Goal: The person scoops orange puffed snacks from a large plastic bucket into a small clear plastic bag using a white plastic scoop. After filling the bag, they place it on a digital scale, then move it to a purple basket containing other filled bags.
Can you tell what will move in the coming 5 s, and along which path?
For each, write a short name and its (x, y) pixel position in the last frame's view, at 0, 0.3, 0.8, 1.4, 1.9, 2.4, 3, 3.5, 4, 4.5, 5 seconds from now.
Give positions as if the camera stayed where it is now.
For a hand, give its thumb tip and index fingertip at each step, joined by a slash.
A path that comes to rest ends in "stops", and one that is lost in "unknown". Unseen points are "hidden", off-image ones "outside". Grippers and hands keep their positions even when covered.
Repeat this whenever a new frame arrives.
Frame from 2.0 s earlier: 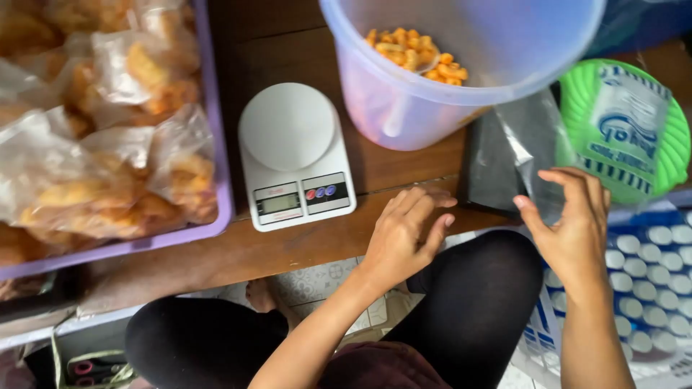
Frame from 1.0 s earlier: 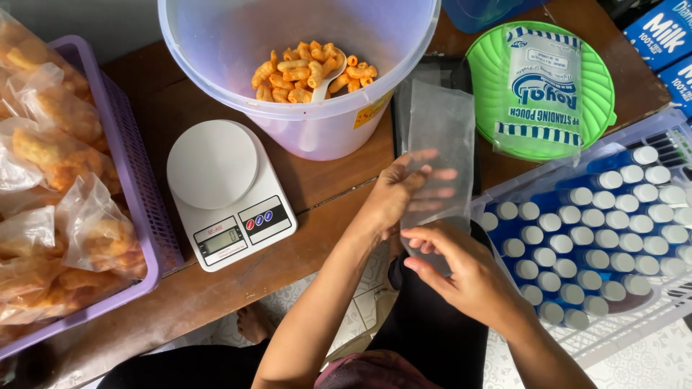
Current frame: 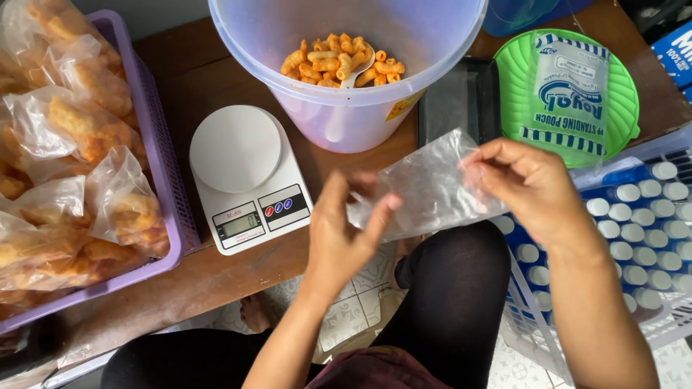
small clear plastic bag: (422, 188) (382, 191) (399, 191) (390, 207) (383, 204) (365, 209) (374, 206) (366, 200) (384, 206) (372, 214) (371, 200)
left hand: (396, 200)/(376, 186) (440, 237)/(406, 216) (390, 221)/(386, 209) (390, 220)/(390, 220) (346, 199)/(346, 169) (361, 226)/(327, 171) (360, 213)/(358, 206) (359, 216)/(359, 191) (405, 233)/(377, 168) (420, 249)/(368, 169) (398, 224)/(363, 178)
right hand: (475, 176)/(464, 164) (413, 236)/(413, 225) (443, 198)/(435, 186) (428, 188)/(424, 206) (426, 192)/(401, 161) (384, 248)/(378, 201) (400, 206)/(405, 189) (396, 224)/(374, 222) (393, 210)/(376, 203) (382, 219)/(377, 208) (387, 99)/(379, 100)

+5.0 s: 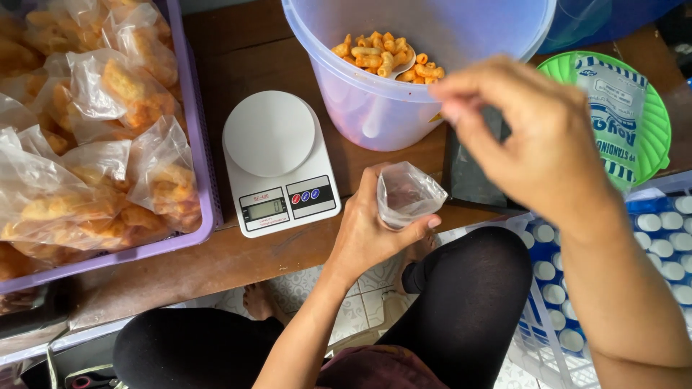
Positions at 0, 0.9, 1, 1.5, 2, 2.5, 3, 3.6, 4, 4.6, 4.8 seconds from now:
small clear plastic bag: (409, 196) (395, 196) (394, 195) (385, 189) (385, 190) (379, 189) (380, 171) (392, 178) (393, 189) (402, 169) (399, 165)
white plastic scoop: (388, 85) (388, 85) (388, 85) (382, 49) (434, 40) (397, 33) outside (528, 72) (530, 111) (514, 109) (504, 97)
left hand: (435, 222)/(402, 173) (419, 226)/(391, 172) (415, 225)/(389, 171) (403, 216)/(383, 167) (403, 216)/(382, 168) (397, 215)/(376, 169) (402, 201)/(376, 146) (420, 191)/(413, 144) (426, 198)/(424, 139) (424, 186)/(415, 134) (422, 182)/(411, 130)
right hand: (449, 95)/(442, 95) (390, 78)/(381, 94) (400, 99)/(390, 112) (420, 99)/(420, 105) (481, 16)/(477, 8) (444, 28)/(427, 22) outside (640, 71)/(601, 40) (634, 102)/(579, 63) (648, 145)/(570, 85) (621, 178)/(581, 89)

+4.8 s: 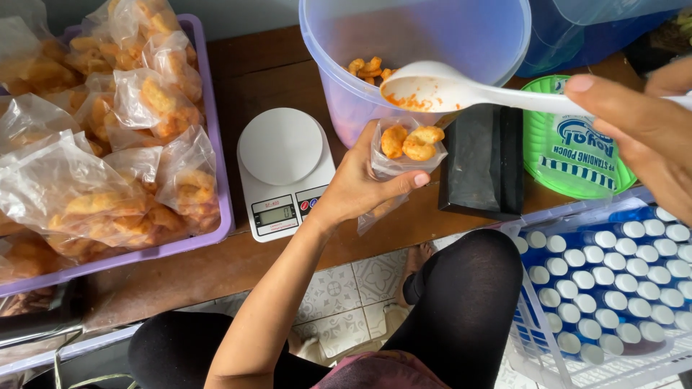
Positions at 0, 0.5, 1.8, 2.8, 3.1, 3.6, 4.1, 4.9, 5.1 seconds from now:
small clear plastic bag: (403, 164) (394, 169) (398, 166) (389, 171) (389, 171) (388, 165) (399, 158) (401, 161) (393, 171)
white plastic scoop: (492, 95) (460, 135) (448, 35) (418, 87) (420, 74) (426, 38) (499, 55) (478, 112) (444, 161)
left hand: (424, 177)/(413, 134) (416, 171)/(402, 124) (421, 194)/(403, 146) (407, 193)/(383, 152) (407, 191)/(383, 150) (407, 186)/(383, 144) (415, 180)/(400, 140) stops
right hand: (593, 165)/(555, 93) (561, 165)/(521, 126) (503, 21)/(487, 8) (443, 79)/(433, 79) (450, 63)/(439, 61) (478, 29)/(459, 23) (591, 49)/(562, 31) (608, 165)/(555, 101) (554, 177)/(500, 145)

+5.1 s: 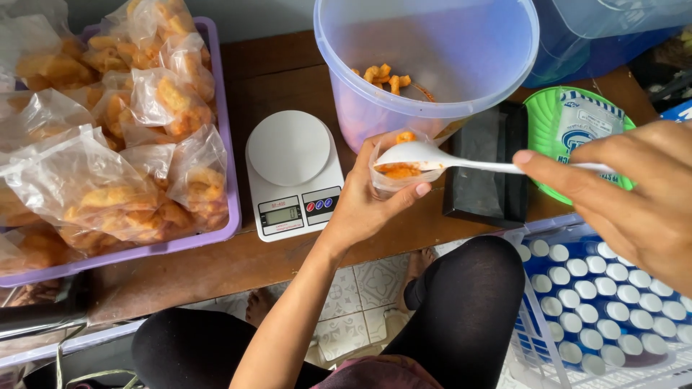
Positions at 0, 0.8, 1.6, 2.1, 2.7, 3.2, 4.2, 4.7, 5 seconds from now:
white plastic scoop: (460, 163) (445, 29) (405, 75) (394, 50) (474, 29) (512, 99) (469, 139) (439, 56) (433, 77)
left hand: (423, 186)/(408, 140) (424, 195)/(407, 157) (414, 190)/(397, 157) (414, 191)/(397, 156) (419, 184)/(407, 143) (425, 182)/(425, 152) (423, 187)/(420, 141) (415, 203)/(402, 166) (413, 201)/(394, 160)
right hand: (565, 183)/(514, 149) (499, 24)/(482, 22) (425, 65)/(428, 68) (434, 39)/(424, 38) (544, 29)/(522, 16) (595, 103)/(562, 78) (591, 156)/(542, 124) (484, 45)/(469, 38) (465, 56)/(454, 60)

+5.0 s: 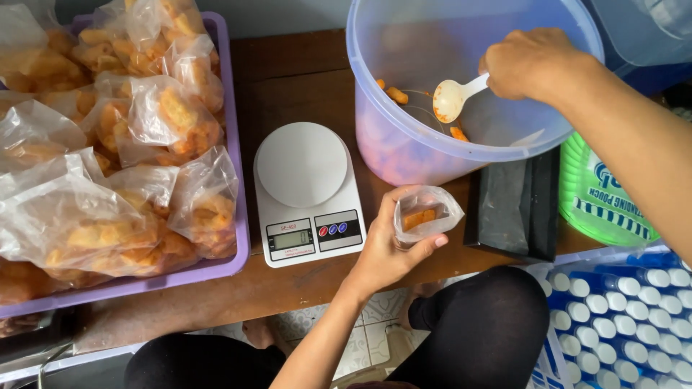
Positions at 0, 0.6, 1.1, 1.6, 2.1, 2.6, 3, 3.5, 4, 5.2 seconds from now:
small clear plastic bag: (426, 214) (425, 210) (426, 211) (444, 209) (446, 230) (452, 214) (445, 204) (430, 207) (424, 205) (418, 203)
white plastic scoop: (461, 94) (425, 74) (443, 62) (539, 71) (555, 147) (519, 181) (527, 178) (534, 78) (459, 86) (453, 66)
left hand: (442, 241)/(421, 191) (441, 234)/(418, 186) (441, 235)/(419, 185) (460, 239)/(450, 186) (470, 236)/(466, 178) (470, 237)/(459, 186) (458, 231)/(445, 188) (445, 237)/(425, 180) (419, 235)/(407, 171) (432, 225)/(409, 177)
right hand: (500, 75)/(484, 77) (459, 69)/(451, 68) (504, 62)/(486, 53) (631, 90)/(605, 66) (646, 172)/(616, 130) (646, 214)/(596, 181) (662, 231)/(628, 189) (623, 105)/(609, 68) (499, 72)/(489, 74) (511, 58)/(493, 51)

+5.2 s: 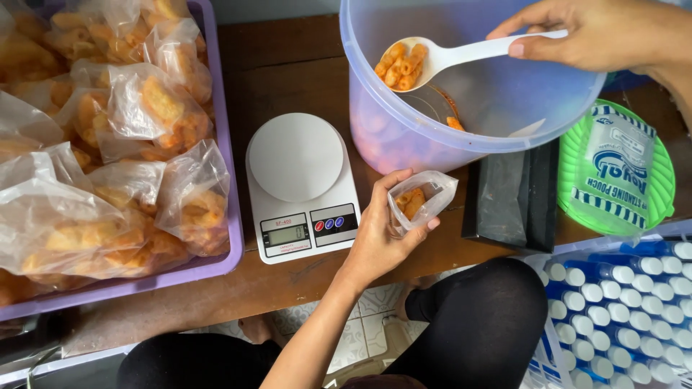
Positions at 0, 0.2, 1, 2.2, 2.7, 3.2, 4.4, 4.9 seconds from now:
small clear plastic bag: (419, 200) (427, 202) (419, 210) (417, 213) (419, 227) (430, 224) (418, 214) (416, 217)
white plastic scoop: (454, 55) (481, 50) (519, 65) (536, 51) (537, 195) (485, 208) (439, 142) (396, 165)
left hand: (435, 223)/(410, 174) (441, 225)/(417, 175) (434, 232)/(419, 190) (403, 194)/(406, 189) (405, 198)/(403, 206) (415, 199)/(406, 210) (405, 217)/(400, 218) (400, 227)/(387, 220)
right hand: (515, 47)/(496, 39) (551, 47)/(529, 36) (594, 68)/(573, 45) (611, 67)/(593, 42) (627, 207)/(585, 171) (562, 241)/(536, 197) (452, 203)/(476, 212) (445, 204)/(458, 209)

